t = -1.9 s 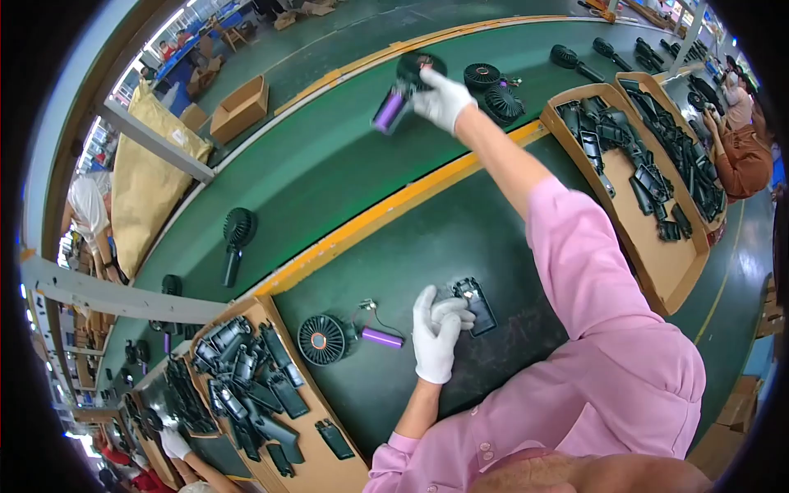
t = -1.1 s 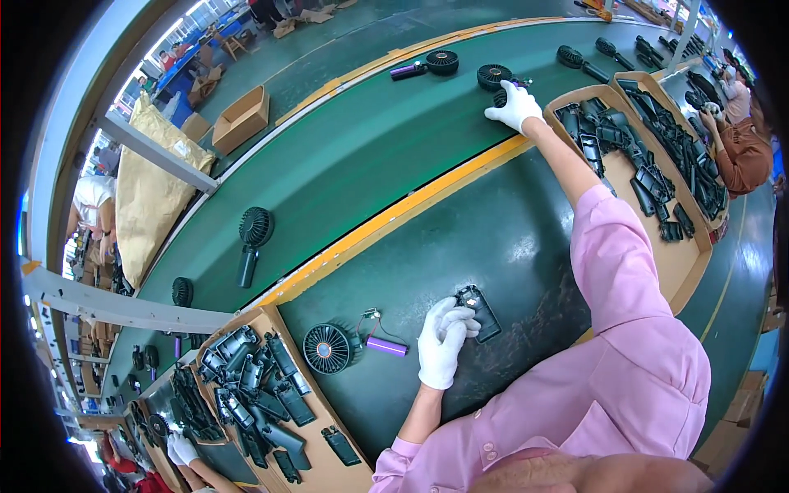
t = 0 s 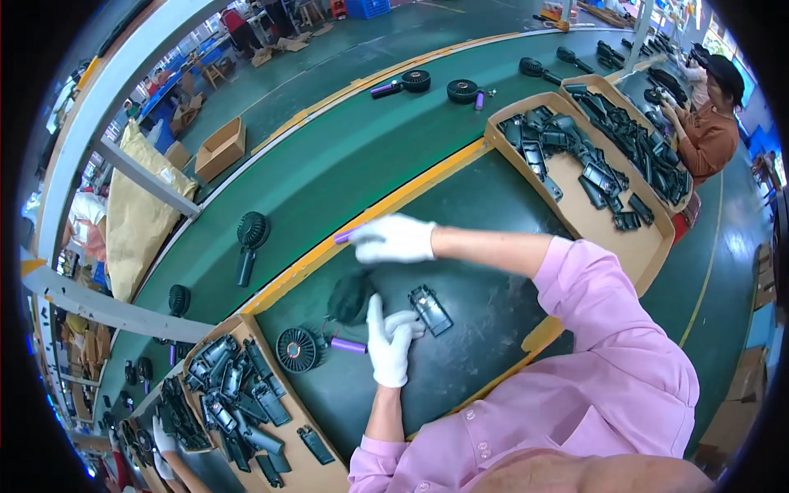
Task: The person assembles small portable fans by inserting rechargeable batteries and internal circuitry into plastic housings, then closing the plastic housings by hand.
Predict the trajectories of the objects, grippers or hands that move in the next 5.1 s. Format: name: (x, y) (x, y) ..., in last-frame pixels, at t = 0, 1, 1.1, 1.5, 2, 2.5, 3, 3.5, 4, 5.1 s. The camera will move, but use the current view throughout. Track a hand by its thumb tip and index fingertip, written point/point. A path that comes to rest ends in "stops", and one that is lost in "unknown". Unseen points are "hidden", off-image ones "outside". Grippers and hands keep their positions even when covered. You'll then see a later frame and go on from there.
dark green fan with open handle and purple battery: (409, 83) (406, 92) (412, 94) (440, 265) (456, 299) (447, 309) (446, 310) (450, 315) (442, 287) (453, 91)
left hand: (406, 326)/(375, 300) (407, 335)/(388, 311) (408, 331)/(390, 308) (461, 318)/(430, 267) (458, 334)/(462, 309) (462, 341)/(466, 319) (459, 341)/(465, 318) (466, 342)/(468, 326) (441, 334)/(453, 312) (429, 337)/(444, 312)
right hand: (363, 256)/(353, 232) (416, 102)/(418, 69) (419, 110)/(417, 73) (462, 269)/(431, 209) (469, 287)/(446, 239) (465, 301)/(429, 263) (464, 302)/(431, 263) (471, 307)/(437, 288) (465, 288)/(433, 249) (447, 109)/(461, 99)

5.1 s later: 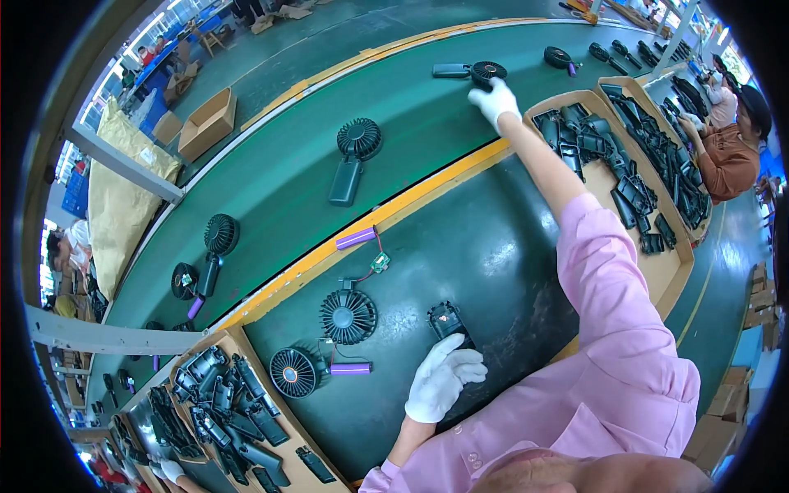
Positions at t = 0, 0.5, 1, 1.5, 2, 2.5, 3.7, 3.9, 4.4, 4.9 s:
dark green fan with open handle and purple battery: (481, 73) (489, 56) stops
dark green fan head with wired purple battery: (348, 316) (348, 316) (348, 316) (341, 326) (380, 259) (412, 304) (380, 340) (376, 337) (356, 347) (359, 334)
dark green handle housing shell: (316, 465) (316, 465) (316, 465) (316, 465) (303, 460) (289, 455) (419, 408) (418, 405) (413, 411) (415, 392)
left hand: (444, 369)/(460, 338) (448, 378)/(463, 341) (468, 370)/(472, 336) (439, 374)/(434, 349) (308, 441)/(279, 438) (293, 445)/(285, 441) (404, 379)/(421, 369) (403, 376)/(418, 364) (387, 381)/(407, 361) (383, 362)/(400, 347)
right hand: (470, 93)/(486, 83) (468, 64)/(471, 67) (426, 299)/(414, 275) (370, 339)/(315, 317) (406, 256)/(371, 213) (422, 294)/(412, 283) (435, 374)/(430, 374) (437, 382)/(439, 381) (432, 383)/(438, 376) (433, 376)/(441, 367)

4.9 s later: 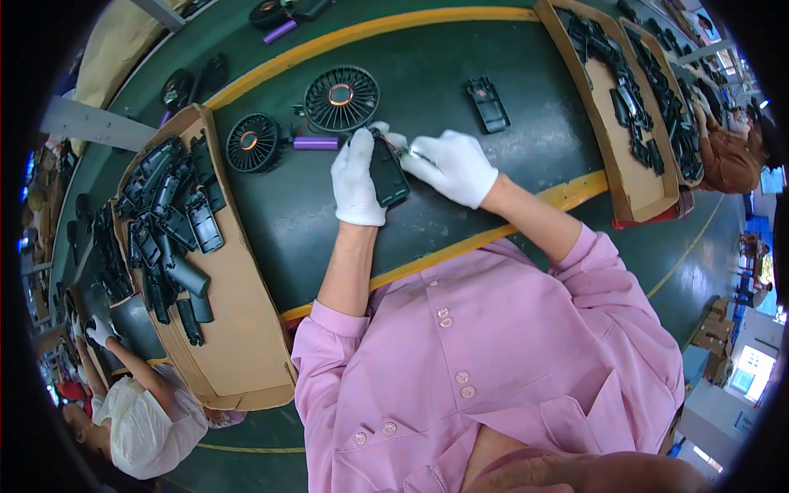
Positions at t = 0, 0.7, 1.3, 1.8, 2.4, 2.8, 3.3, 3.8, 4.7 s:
dark green fan head with wired purple battery: (341, 100) (389, 106) (395, 112) (396, 115) (396, 111) (396, 111) (394, 111) (376, 110) (372, 111)
dark green handle housing shell: (387, 173) (396, 188) (409, 188) (413, 189) (415, 192) (418, 191) (422, 193) (410, 182) (407, 179)
left hand: (359, 131)/(380, 127) (394, 139)/(412, 147) (396, 137)/(422, 154) (394, 136)/(425, 154) (412, 142)/(425, 160) (428, 182)/(427, 161) (418, 175)/(417, 154) (398, 138)/(417, 137) (398, 138)/(409, 140)
right hand: (410, 166)/(419, 162) (434, 180)/(411, 177) (420, 162)/(406, 148) (430, 154)/(419, 136) (430, 171)/(418, 151) (430, 175)/(415, 153) (432, 178)/(404, 152) (438, 150)/(416, 110) (411, 201)/(411, 167)

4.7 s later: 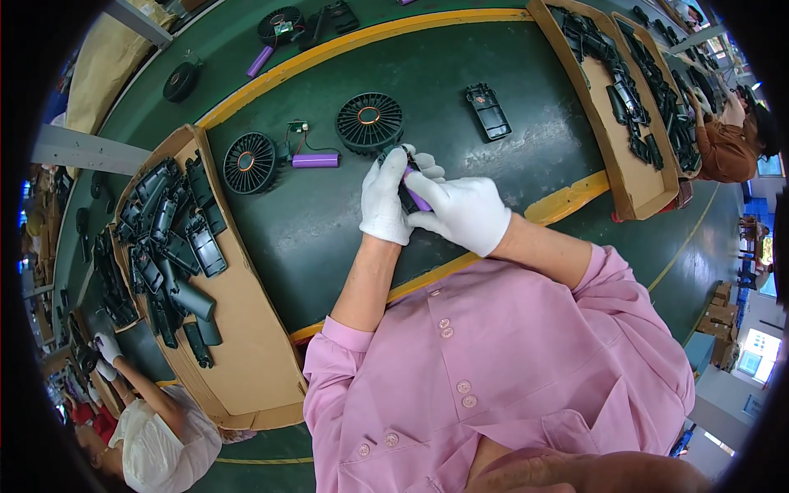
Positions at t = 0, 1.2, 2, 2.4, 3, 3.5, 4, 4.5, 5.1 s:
dark green fan head with wired purple battery: (370, 124) (365, 127) (368, 122) (372, 121) (379, 120) (333, 153) (333, 154) (346, 128) (346, 136)
dark green handle housing shell: (409, 192) (412, 189) (414, 180) (413, 181) hidden hidden hidden (412, 175) (416, 177)
dark green handle cover shell: (487, 112) (484, 108) (430, 151) (415, 172) (430, 196) (413, 176) (406, 174) (421, 166) (405, 166)
left hand: (398, 151)/(409, 152) (396, 151)/(405, 153) (354, 148)/(409, 132) (355, 152)/(415, 139) (412, 152)/(417, 140) (383, 171)/(387, 143) (390, 165)/(382, 145) (368, 157)/(399, 129) (398, 164)/(401, 150)
right hand: (415, 215)/(414, 181) (481, 116)/(494, 81) (434, 184)/(434, 128) (427, 203)/(411, 137) (441, 224)/(422, 153) (420, 211)/(417, 171) (401, 201)/(404, 168) (438, 144)/(411, 191) (401, 190)/(419, 163)

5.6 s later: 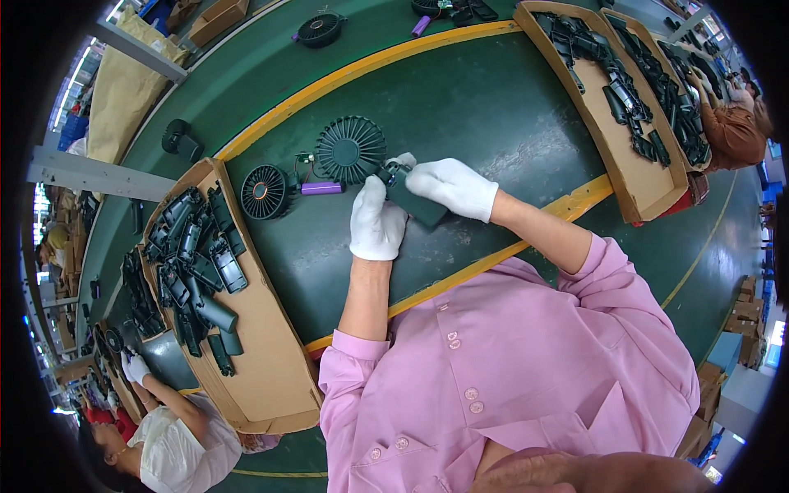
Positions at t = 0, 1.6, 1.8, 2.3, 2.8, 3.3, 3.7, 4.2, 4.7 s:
dark green fan head with wired purple battery: (354, 152) (354, 153) (358, 149) (338, 157) (365, 160) (415, 164) (365, 143) (365, 149) (350, 164)
dark green handle housing shell: (417, 200) (422, 173) (426, 173) (412, 186) (417, 187) (423, 189) (426, 190) (421, 202) (414, 194)
dark green fan head with purple battery and loose shells: (432, 5) outside (434, 13) (502, 94) (516, 95) stops
left hand: (370, 178)/(400, 162) (388, 165)/(403, 143) (392, 164)/(402, 141) (361, 184)/(384, 135) (411, 169)/(388, 140) (454, 180)/(432, 162) (386, 171)/(397, 143) (375, 190)/(403, 149) (398, 190)/(406, 169)
right hand: (410, 181)/(407, 185) (462, 4)/outside (440, 22)/outside (514, 105)/(494, 62) (407, 137)/(399, 128) (398, 145)/(397, 157) (416, 139)/(411, 152) (430, 218)/(414, 215) (423, 214)/(432, 188)

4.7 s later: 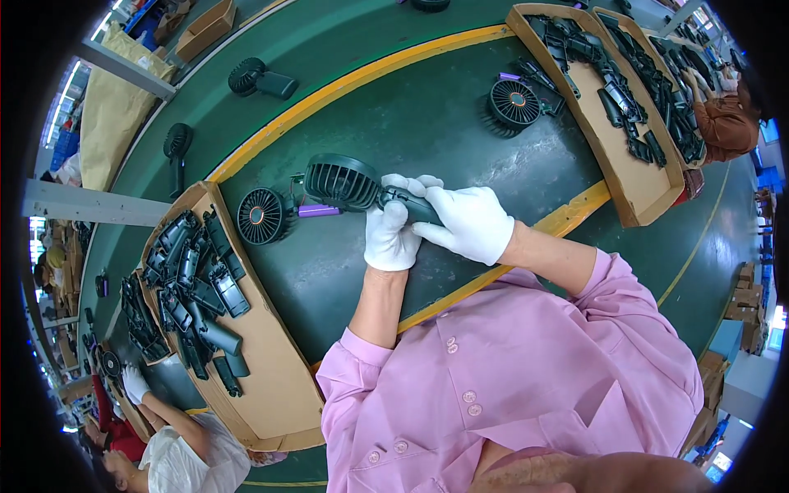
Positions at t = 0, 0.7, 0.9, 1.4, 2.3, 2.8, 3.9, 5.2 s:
dark green fan head with wired purple battery: (346, 184) (363, 156) (365, 153) (444, 187) (507, 227) (457, 170) outside outside
dark green handle housing shell: (413, 212) (414, 196) (421, 199) hidden hidden hidden hidden hidden
dark green fan head with purple battery and loose shells: (513, 104) (513, 104) (513, 104) (513, 104) (513, 104) (513, 104) (513, 104) (470, 144)
left hand: (397, 211)/(404, 187) (334, 199)/(401, 156) (357, 186)/(405, 158) (448, 225)/(413, 178) (412, 198)/(432, 194) (386, 210)/(395, 190) (407, 179)/(409, 164) (282, 216)/(265, 202)
right hand: (423, 230)/(431, 204) (426, 203)/(424, 190) (433, 188)/(423, 196) (437, 152)/(418, 166) (430, 210)/(414, 236) (420, 190)/(413, 200) (444, 3)/(455, 10) (457, 152)/(442, 106)

